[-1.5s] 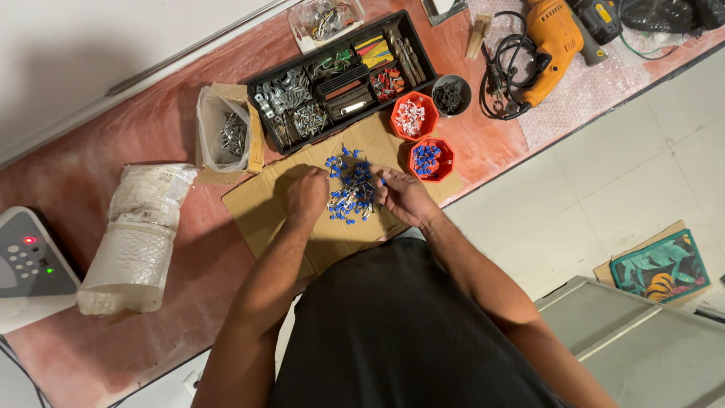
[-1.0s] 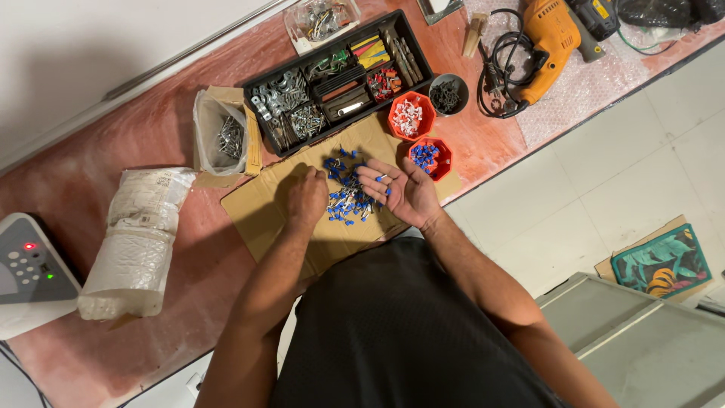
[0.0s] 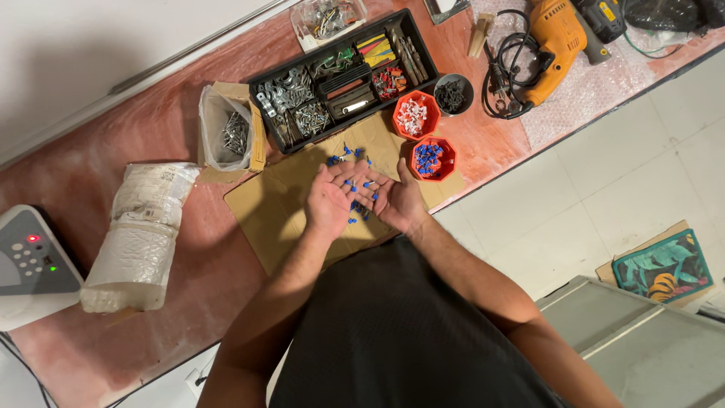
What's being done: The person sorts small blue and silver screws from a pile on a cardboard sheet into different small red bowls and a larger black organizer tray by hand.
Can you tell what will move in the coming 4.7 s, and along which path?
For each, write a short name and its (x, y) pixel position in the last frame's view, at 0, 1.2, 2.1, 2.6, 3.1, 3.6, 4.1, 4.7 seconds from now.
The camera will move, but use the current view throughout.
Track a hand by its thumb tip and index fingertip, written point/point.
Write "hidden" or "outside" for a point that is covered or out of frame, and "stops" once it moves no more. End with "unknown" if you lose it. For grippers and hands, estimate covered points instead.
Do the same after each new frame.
handful of blue cable clips: (362, 188) (448, 160) hidden hidden hidden hidden hidden hidden
left hand: (321, 167)/(349, 166) (330, 190)/(334, 188) (325, 193)/(326, 189) (319, 211)/(317, 207) (330, 219)/(328, 213) (333, 221)/(331, 218) (321, 203)/(322, 195) (322, 195)/(324, 200)
right hand: (403, 158)/(359, 170) (487, 136)/(444, 144) (441, 146)/(427, 151) (380, 210)/(388, 199) (384, 203)/(387, 197) (400, 182)/(383, 182) (408, 175)/(383, 176) (398, 187)/(390, 186)

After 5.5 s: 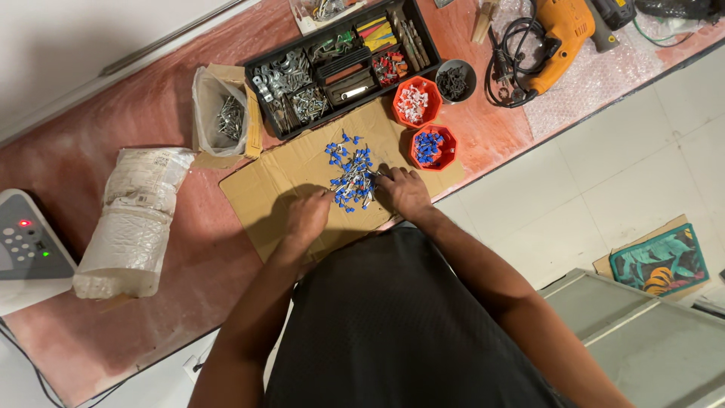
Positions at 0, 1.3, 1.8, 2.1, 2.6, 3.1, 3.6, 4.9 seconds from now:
handful of blue cable clips: hidden (376, 189) (362, 181) (366, 181) (370, 183) (416, 165) (447, 151) hidden
left hand: (325, 201)/(332, 196) (321, 167)/(338, 175) (335, 163)/(366, 162) (345, 167)/(374, 160) (358, 170)/(368, 142) (334, 174)/(326, 153) (332, 190)/(334, 187) (325, 202)/(323, 198)
right hand: (379, 193)/(380, 181) (391, 164)/(363, 171) (382, 163)/(363, 164) (380, 162)/(366, 156) (380, 161)/(363, 163) (439, 143)/(409, 143) (476, 129)/(445, 129) (384, 174)/(377, 167)

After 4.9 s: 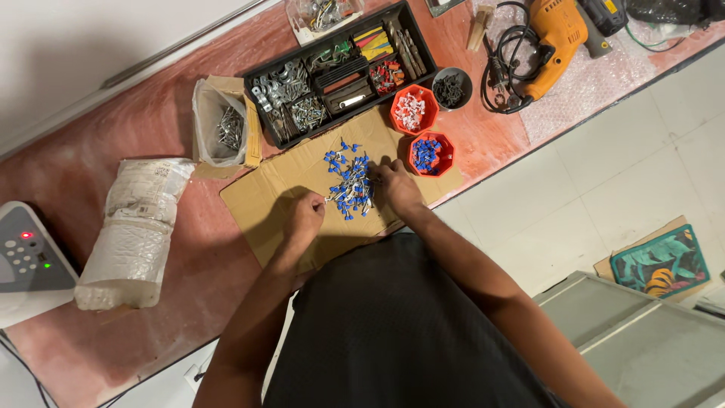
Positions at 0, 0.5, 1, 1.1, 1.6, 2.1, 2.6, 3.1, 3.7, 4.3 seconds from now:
left hand: (324, 204)/(321, 201) (323, 203)/(321, 199) (327, 192)/(326, 189) (326, 191)/(326, 187) (324, 193)/(323, 191) (332, 176)/(332, 175) (344, 167)/(355, 161) (346, 165)/(350, 158) (366, 170)/(369, 158) (353, 161)/(358, 157)
right hand: (382, 176)/(375, 169) (385, 178)/(382, 174) (392, 174)/(380, 177) (387, 178)/(377, 182) (361, 198)/(364, 193) (369, 197)/(372, 187) (394, 171)/(380, 172) (423, 149)/(376, 161) (417, 147)/(368, 162) (432, 152)/(386, 161)

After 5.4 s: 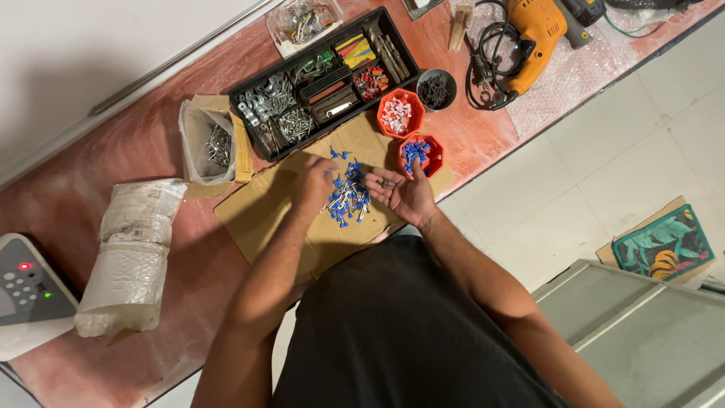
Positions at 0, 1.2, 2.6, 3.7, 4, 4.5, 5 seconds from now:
handful of small dark screws: (382, 182) (393, 191) (385, 186) (390, 185) (385, 184) (396, 162) (454, 94)
left hand: (335, 172)/(337, 167) (349, 186)/(359, 181) (365, 175)/(367, 171) (358, 172)/(356, 167) (372, 182)/(372, 171) (356, 188)/(354, 179) (341, 212)/(339, 206)
right hand: (419, 156)/(373, 170) (424, 166)/(381, 176) (420, 160)/(375, 173) (436, 160)/(380, 171) (431, 159)/(377, 171) (446, 139)/(389, 146) (503, 63)/(450, 74)

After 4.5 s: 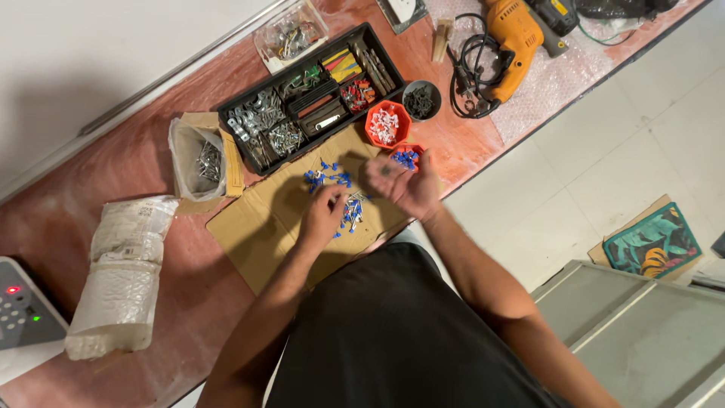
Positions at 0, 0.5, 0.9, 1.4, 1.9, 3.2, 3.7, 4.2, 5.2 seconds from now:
handful of small dark screws: (385, 171) (440, 103) hidden hidden hidden hidden hidden hidden hidden
left hand: (347, 199)/(344, 190) (332, 223)/(330, 217) (329, 221)/(327, 216) (318, 222)/(316, 217) (338, 229)/(337, 217) (320, 226)/(316, 218) (323, 225)/(320, 219) (334, 222)/(331, 220) (325, 221)/(320, 213)
right hand: (433, 147)/(377, 156) (485, 72)/(434, 84) (479, 69)/(439, 88) (388, 161)/(386, 153) (355, 220)/(355, 206) (412, 143)/(398, 135) (385, 175)/(379, 172) (362, 217)/(361, 211) (403, 158)/(365, 177)

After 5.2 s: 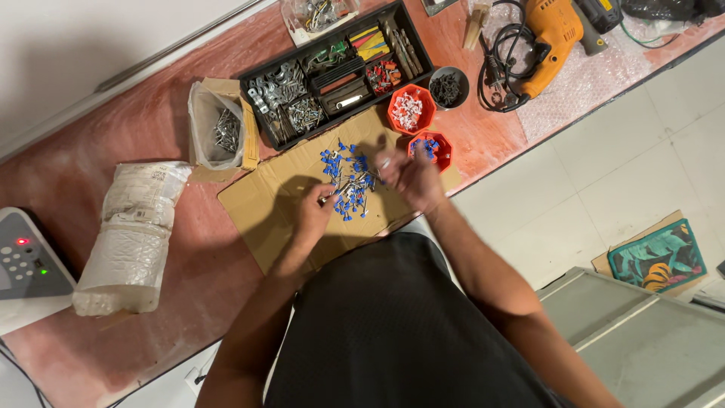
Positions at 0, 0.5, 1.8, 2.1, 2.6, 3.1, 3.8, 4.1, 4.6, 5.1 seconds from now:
white cable clip: hidden hidden hidden (341, 154) (351, 174) (331, 183) (328, 190) (352, 196) (393, 215) (415, 203)
left hand: (338, 197)/(333, 187) (326, 194)/(323, 189) (343, 157)/(342, 146) (341, 153)/(337, 149) (347, 172)/(349, 168) (326, 179)/(338, 171) (323, 186)/(333, 181) (353, 197)/(358, 187) (394, 217)/(396, 204) (397, 221)/(392, 210)
right hand: (424, 138)/(383, 154) (432, 103)/(418, 103) (391, 177)/(387, 172) (400, 164)/(378, 163) (407, 154)/(372, 159) (405, 153)/(369, 161) (478, 91)/(436, 89) (399, 170)/(385, 184) (405, 197)/(393, 210) (428, 179)/(402, 198)

